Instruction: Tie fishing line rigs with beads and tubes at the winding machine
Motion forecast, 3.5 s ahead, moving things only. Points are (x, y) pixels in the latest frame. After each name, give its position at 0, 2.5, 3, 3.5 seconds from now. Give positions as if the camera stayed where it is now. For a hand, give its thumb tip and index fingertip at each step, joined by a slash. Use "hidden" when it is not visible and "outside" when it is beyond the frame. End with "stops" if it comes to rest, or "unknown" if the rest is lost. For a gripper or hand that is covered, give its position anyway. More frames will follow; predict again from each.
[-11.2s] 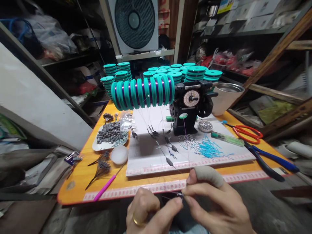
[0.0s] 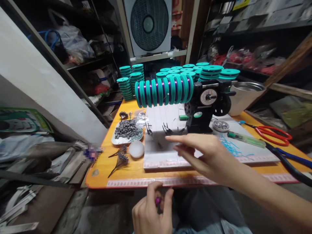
pink-handled needle tool: (157, 201) (138, 171) stops
right hand: (177, 146)/(166, 139) (216, 151)/(207, 148) (209, 144)/(208, 149) (212, 166)/(206, 169)

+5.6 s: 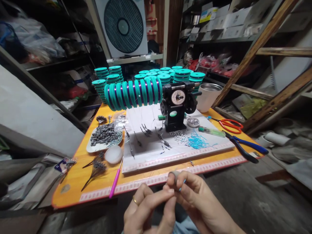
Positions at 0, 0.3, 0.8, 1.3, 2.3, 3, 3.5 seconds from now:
small blue tube: (183, 184) (182, 185) (179, 184) (178, 184) (178, 187) (177, 191) (178, 188)
left hand: (170, 192)/(172, 191) (169, 194)/(172, 190) (164, 195)/(172, 199) (166, 196)/(172, 201) (165, 195)/(172, 203) (167, 195)/(173, 198) (165, 198)/(173, 202)
right hand: (181, 190)/(180, 187) (180, 189)/(178, 189) (175, 190)/(174, 191) (173, 189)/(173, 192) (172, 189)/(171, 195) (174, 191)/(175, 195) (173, 192)/(171, 196)

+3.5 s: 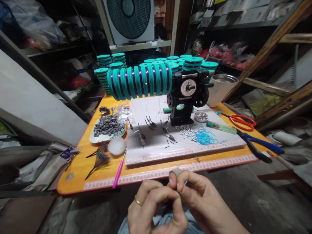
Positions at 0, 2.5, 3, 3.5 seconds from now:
right hand: (180, 188)/(177, 192) (179, 189)/(178, 193) (178, 187)/(175, 189) (180, 183)/(178, 185)

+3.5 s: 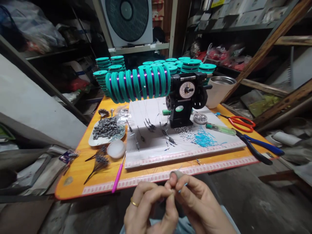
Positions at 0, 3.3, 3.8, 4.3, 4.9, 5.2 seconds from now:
pink-handled needle tool: (118, 175) (105, 188) (111, 180) (112, 174) (109, 185) (109, 185)
small blue tube: (183, 187) (191, 189) (192, 184) (188, 189) (191, 185) (190, 186)
left hand: (163, 186)/(168, 188) (112, 185)/(110, 182) (109, 200)/(127, 192) (120, 198)/(127, 202) (174, 191)/(180, 191) (173, 191)/(181, 193)
right hand: (180, 187)/(178, 189) (184, 188)/(183, 186) (184, 184)/(185, 187) (182, 190)/(180, 193) (185, 185)/(185, 189) (185, 187)/(184, 191)

